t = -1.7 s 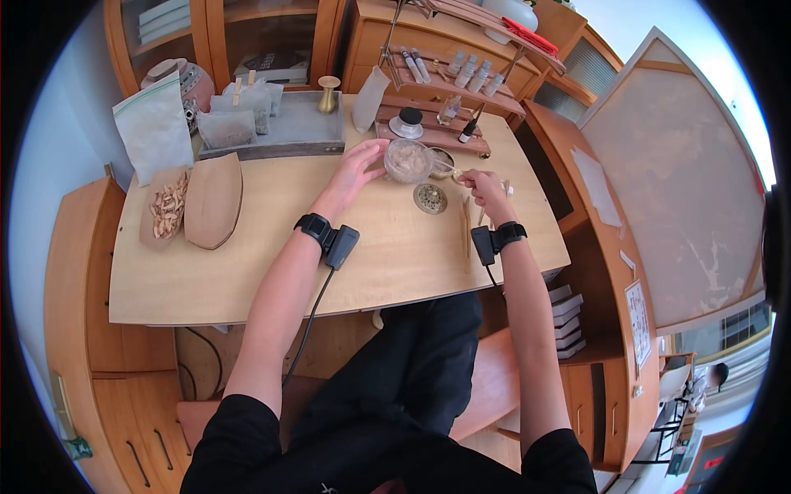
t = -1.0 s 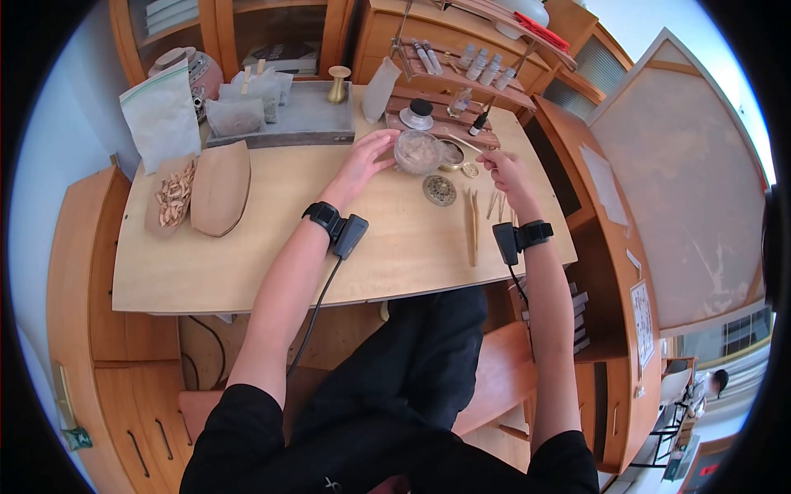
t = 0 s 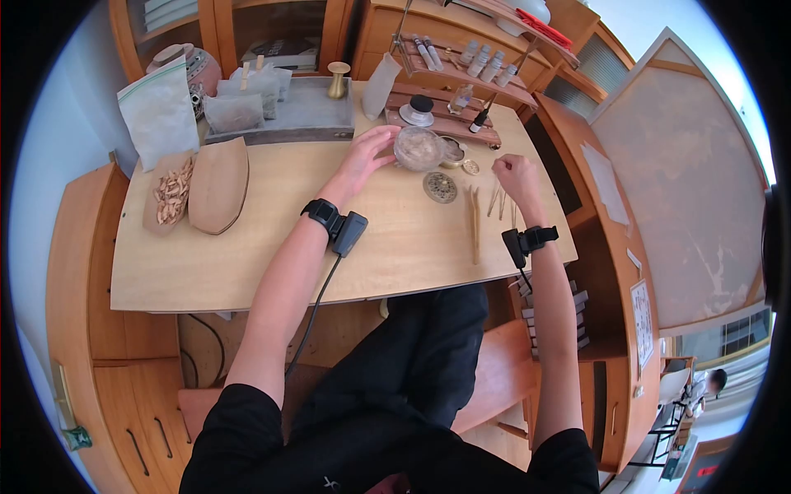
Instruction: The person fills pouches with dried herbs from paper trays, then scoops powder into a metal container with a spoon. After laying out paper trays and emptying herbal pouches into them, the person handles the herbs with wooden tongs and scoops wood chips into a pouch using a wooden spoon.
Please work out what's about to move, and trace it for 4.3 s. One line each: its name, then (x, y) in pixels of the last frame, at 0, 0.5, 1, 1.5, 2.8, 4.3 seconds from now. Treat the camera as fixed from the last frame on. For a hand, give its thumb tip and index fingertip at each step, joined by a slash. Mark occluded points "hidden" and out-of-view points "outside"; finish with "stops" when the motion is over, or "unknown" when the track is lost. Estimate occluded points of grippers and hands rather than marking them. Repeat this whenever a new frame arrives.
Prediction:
small long-handled brass spoon: (482, 165) (462, 159) (470, 161) (468, 144) (437, 152) (470, 161)
right hand: (499, 161)/(497, 164) (476, 163)/(474, 168) (485, 167)/(479, 173) (488, 156)/(480, 163) (452, 157)/(454, 160) (488, 163)/(488, 168)

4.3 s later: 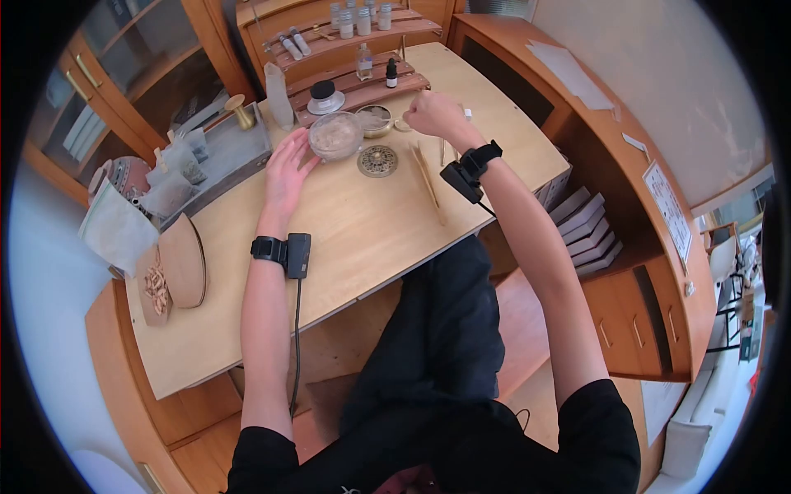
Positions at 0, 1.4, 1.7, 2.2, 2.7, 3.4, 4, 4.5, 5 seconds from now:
small long-handled brass spoon: (393, 120) (362, 118) (367, 108) (395, 113) (390, 123) (390, 103) (372, 103) (393, 118) (391, 118)
right hand: (412, 113)/(417, 117) (384, 116)/(383, 120) (393, 107)/(396, 112) (417, 109)/(416, 113) (406, 124)/(406, 127) (411, 106)/(409, 115) (397, 102)/(397, 107) (410, 117)/(410, 120) (409, 116)/(407, 119)

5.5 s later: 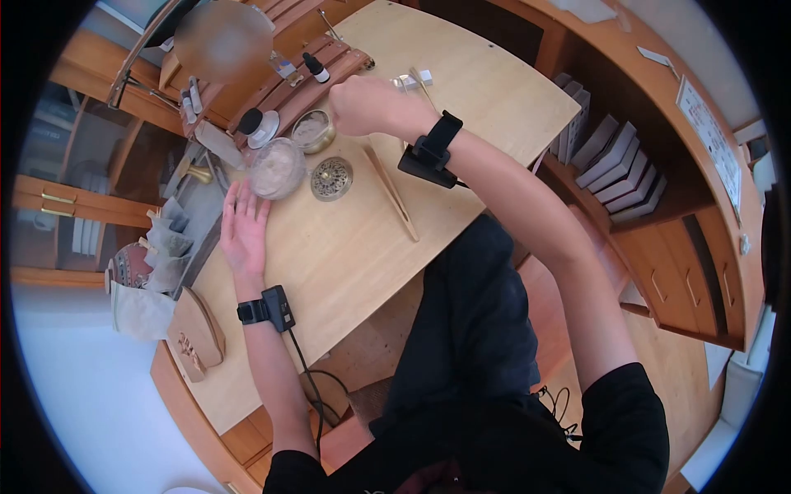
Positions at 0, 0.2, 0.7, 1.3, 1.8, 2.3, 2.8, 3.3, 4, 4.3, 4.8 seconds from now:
small long-handled brass spoon: (324, 128) (327, 117) (319, 115) (322, 111) (325, 125) (330, 131) (321, 128) (320, 125) (288, 163) (296, 136) (312, 140)
right hand: (346, 112)/(346, 115) (348, 99)/(353, 102) (336, 108)/(343, 101) (335, 102)/(348, 95) (337, 114)/(351, 107) (339, 118)/(351, 123) (340, 122)/(347, 131) (342, 122)/(347, 132) (311, 156)/(321, 157) (316, 131)/(328, 134) (327, 130)/(337, 131)

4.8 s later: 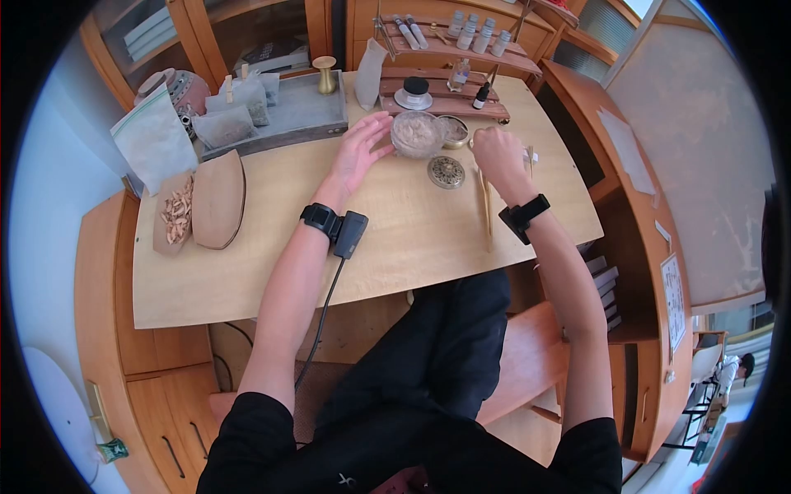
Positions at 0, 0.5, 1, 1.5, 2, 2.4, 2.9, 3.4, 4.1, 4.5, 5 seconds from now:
small long-handled brass spoon: (465, 140) (468, 140) (464, 137) (468, 139) (464, 143) (468, 139) (464, 126) (447, 124) (446, 119) (433, 132) (433, 134)
right hand: (483, 143)/(484, 148) (482, 140)/(486, 147) (481, 139)/(481, 145) (486, 142)/(491, 146) (475, 147)/(474, 152) (484, 147)/(479, 154) (484, 137)/(479, 144) (471, 134)/(471, 139) (465, 121)/(469, 129) (450, 146)/(452, 149) (451, 149)/(454, 151)

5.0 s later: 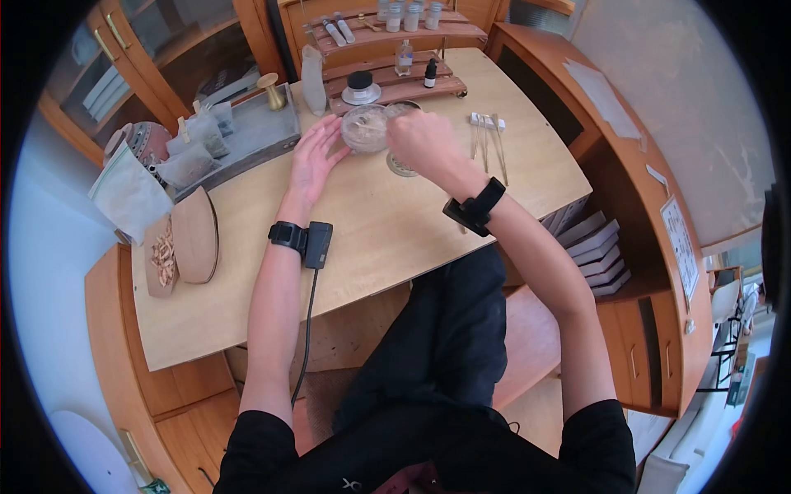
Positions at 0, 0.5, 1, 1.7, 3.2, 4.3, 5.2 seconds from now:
small long-handled brass spoon: (378, 126) (432, 106) (433, 101) (425, 114) (408, 110) (405, 112) (435, 118)
right hand: (399, 136)/(404, 138) (454, 109)/(457, 115) (444, 112)/(445, 117) (439, 115)/(436, 124) (432, 110)/(428, 116) (434, 116)/(432, 120) (461, 119)/(463, 122)

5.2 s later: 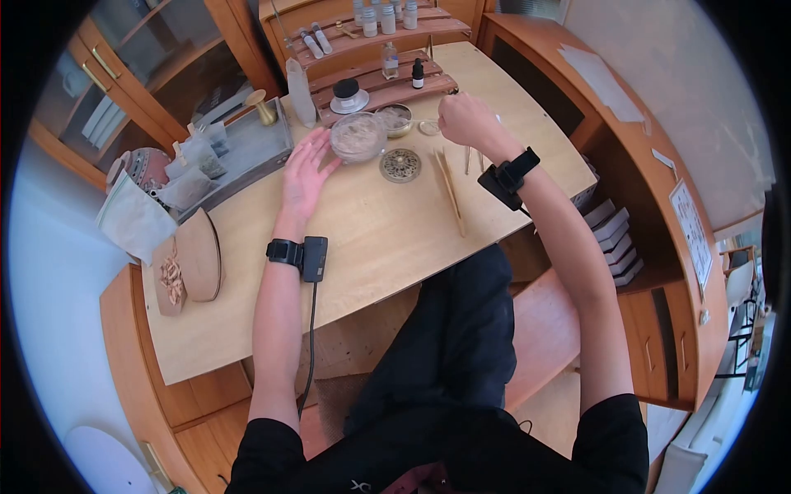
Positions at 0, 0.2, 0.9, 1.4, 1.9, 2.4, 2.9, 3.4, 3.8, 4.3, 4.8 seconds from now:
small long-handled brass spoon: (423, 120) (422, 120) (414, 122) (412, 119) (423, 122) (414, 130) (428, 116) (393, 120) (386, 125) (437, 108) (491, 144)
right hand: (450, 119)/(452, 121) (446, 118)/(448, 121) (440, 123)/(438, 122) (434, 120)/(436, 120) (446, 116)/(447, 120) (432, 132)/(431, 138) (447, 120)/(446, 130) (419, 120)/(423, 125) (412, 121)/(419, 124) (464, 119)/(467, 121) (497, 141)/(499, 147)

